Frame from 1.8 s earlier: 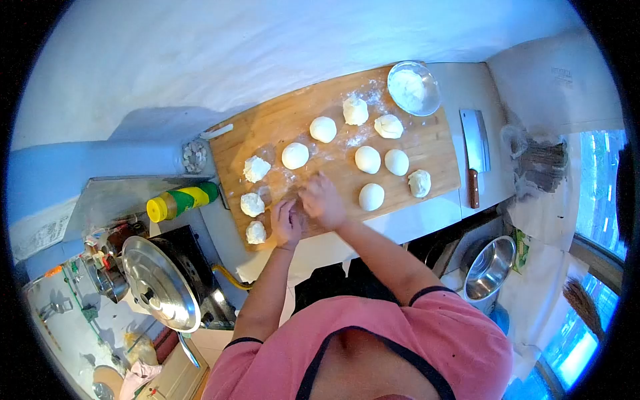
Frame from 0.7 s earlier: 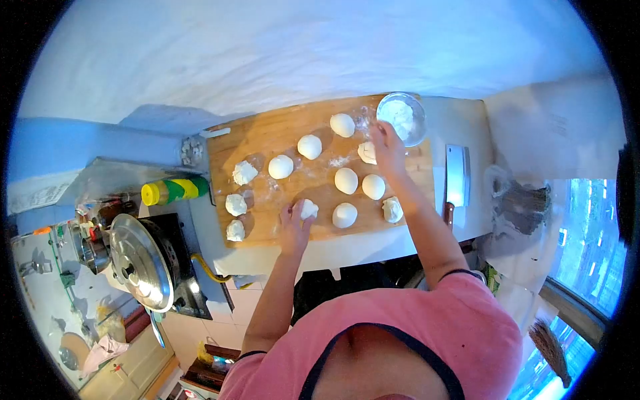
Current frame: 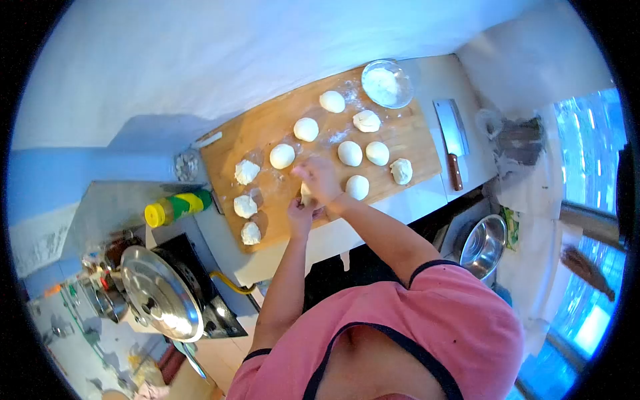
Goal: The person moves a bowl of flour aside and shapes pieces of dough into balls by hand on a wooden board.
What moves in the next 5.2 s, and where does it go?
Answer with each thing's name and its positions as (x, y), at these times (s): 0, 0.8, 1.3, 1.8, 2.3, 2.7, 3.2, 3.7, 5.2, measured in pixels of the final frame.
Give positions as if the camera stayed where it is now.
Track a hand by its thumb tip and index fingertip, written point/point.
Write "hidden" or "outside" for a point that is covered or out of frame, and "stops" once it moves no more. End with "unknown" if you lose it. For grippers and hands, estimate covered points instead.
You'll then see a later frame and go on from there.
metal bowl of flour: (387, 83) (481, 168) (490, 353) hidden hidden hidden hidden hidden hidden
right hand: (299, 169)/(303, 164) (470, 190)/(472, 185) (476, 358)/(474, 357) (484, 340)/(486, 341) (298, 203)/(298, 199) (300, 183)/(302, 189) (295, 183)/(303, 185) (297, 178)/(304, 185) (307, 183)/(310, 190)

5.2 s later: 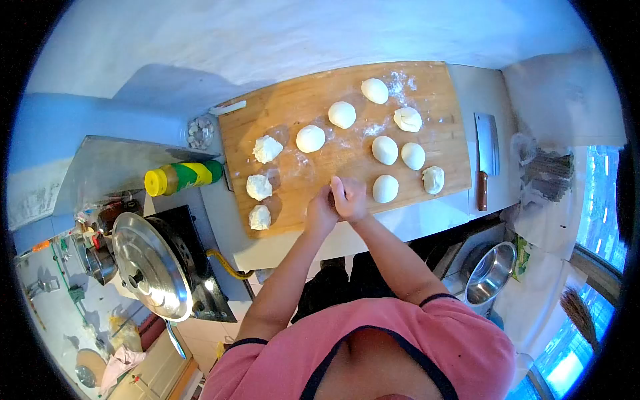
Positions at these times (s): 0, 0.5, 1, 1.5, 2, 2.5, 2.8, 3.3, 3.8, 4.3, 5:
white dough ball: hidden hidden (330, 184) (328, 179) (327, 174) (333, 176) (336, 177) (342, 179) (355, 170) (369, 160) (271, 145)
white dough ball: (267, 149) (267, 149) (267, 149) (267, 149) (267, 149) (267, 149) (267, 149) (267, 149) (271, 148) (309, 190) (326, 201)
left hand: (344, 201)/(337, 192) (339, 198)/(333, 190) (332, 194)/(324, 189) (327, 203)/(316, 183) (329, 181)/(322, 177) (328, 181)/(324, 174) (338, 192)/(334, 182) (291, 200)/(290, 193) (279, 151)/(272, 134) (313, 194)/(311, 176) (332, 209)/(316, 187)
right hand: (335, 173)/(336, 182) (328, 167)/(337, 169) (334, 153)/(329, 165) (320, 173)/(327, 176) (338, 142)/(333, 150) (330, 138)/(336, 149) (334, 161)/(335, 162) (332, 188)/(334, 175) (314, 201)/(312, 191) (372, 166)/(371, 151) (274, 151)/(272, 137)

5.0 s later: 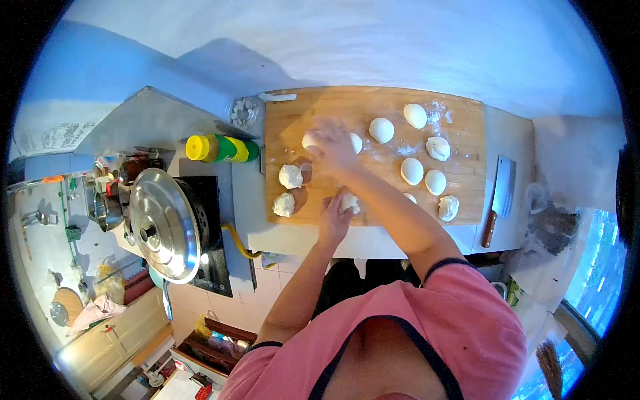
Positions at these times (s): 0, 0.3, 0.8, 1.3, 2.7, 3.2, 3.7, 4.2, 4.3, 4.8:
white dough ball: (349, 204) (364, 204) (357, 193) (377, 205) (447, 155) (441, 148) (443, 146) (445, 144) (443, 151) (447, 152)
left hand: (353, 212)/(344, 190) (379, 207)/(364, 188) (361, 200)/(359, 191) (363, 205)/(362, 197) (444, 158)/(444, 145) (439, 154)/(432, 150) (447, 158)/(445, 150) (440, 152)/(436, 148) (439, 154)/(437, 149) (441, 150)/(439, 140)
right hand: (316, 148)/(317, 135) (361, 179)/(364, 181) (362, 172)/(365, 177) (366, 196)/(368, 200) (469, 136)/(464, 138) (450, 135)/(445, 142) (456, 128)/(448, 136) (464, 129)/(453, 136) (461, 133)/(451, 141) (453, 125)/(444, 138)

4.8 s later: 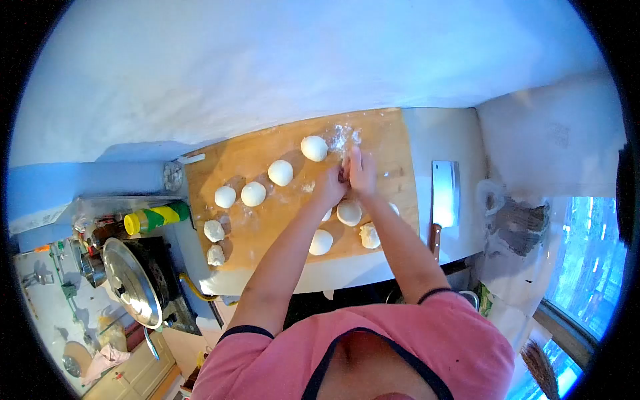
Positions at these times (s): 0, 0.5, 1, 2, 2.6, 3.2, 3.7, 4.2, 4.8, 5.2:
white dough ball: (353, 179) (358, 179) (352, 175) hidden hidden hidden (283, 226) (253, 256) (199, 284) (227, 226)
white dough ball: (214, 230) (214, 230) (214, 230) (214, 230) (214, 230) (214, 230) (214, 230) (214, 230) (216, 237) (246, 260)
left hand: (347, 179)/(345, 168) (352, 181)/(347, 172) (341, 191)/(338, 177) (277, 247)/(274, 241) (274, 242)/(270, 234) (249, 245)/(246, 237) (245, 247)/(242, 237) (250, 246)/(248, 238) (219, 244)/(205, 235) (248, 263)/(244, 254)
right hand: (351, 150)/(344, 167) (366, 142)/(360, 154) (359, 154)/(344, 167) (264, 218)/(269, 220) (262, 213)/(269, 213) (262, 242)/(261, 229) (272, 233)/(270, 222) (252, 246)/(233, 246) (172, 293)/(171, 286) (218, 241)/(217, 228)

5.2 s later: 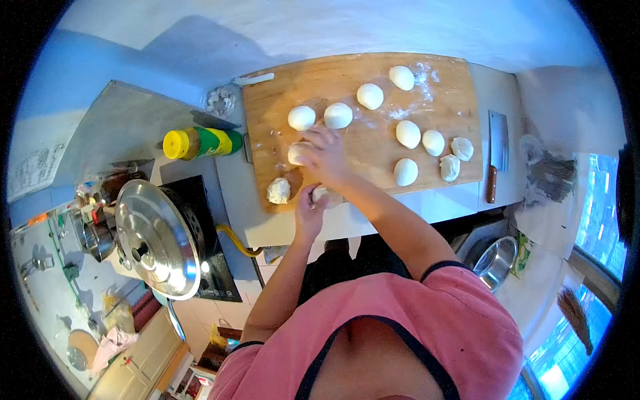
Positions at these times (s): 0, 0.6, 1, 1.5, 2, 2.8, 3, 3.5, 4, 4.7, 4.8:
white dough ball: (320, 194) (352, 167) hidden hidden hidden (344, 171) (345, 184) (347, 176) (348, 168) hidden hidden
left hand: (326, 197)/(318, 186) (351, 170)/(349, 169) (361, 180)/(357, 171) (357, 174)/(356, 168) (359, 184)/(355, 176) (348, 180)/(348, 175) (353, 185)/(351, 181) (353, 185)/(351, 181) (351, 175)/(344, 172) (355, 173)/(348, 165) (360, 177)/(353, 169)
right hand: (299, 165)/(299, 148) (363, 162)/(363, 164) (359, 151)/(358, 159) (360, 140)/(364, 150) (358, 166)/(357, 168) (344, 148)/(347, 156) (351, 168)/(350, 178) (349, 157)/(352, 157) (353, 134)/(350, 146) (348, 154)/(352, 162) (352, 160)/(353, 165)

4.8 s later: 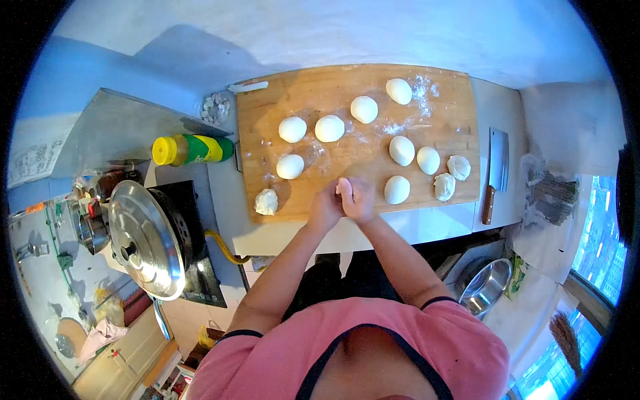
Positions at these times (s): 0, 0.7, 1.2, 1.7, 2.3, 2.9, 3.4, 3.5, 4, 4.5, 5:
white dough ball: hidden hidden (336, 174) (339, 185) (305, 186) (272, 187) stops
rough lump of dough: (266, 202) (266, 202) (276, 206) (293, 234) (310, 232) (340, 190) (343, 186) (343, 179) (342, 184) (341, 190) (337, 193)
left hand: (349, 193)/(343, 184) (291, 205)/(285, 193) (282, 210)/(268, 197) (270, 224)/(292, 226) (315, 241)/(307, 224) (346, 192)/(340, 187) (353, 196)/(346, 187) (349, 193)/(342, 185) (346, 200)/(343, 192) stops
right hand: (340, 175)/(341, 180) (329, 207)/(329, 196) (329, 179)/(331, 162) (324, 199)/(328, 184) (272, 203)/(260, 189) (347, 172)/(349, 174) (347, 160)/(349, 162) (355, 158)/(349, 164) (342, 174)/(342, 180) (344, 160)/(345, 162) (340, 176)/(339, 181)

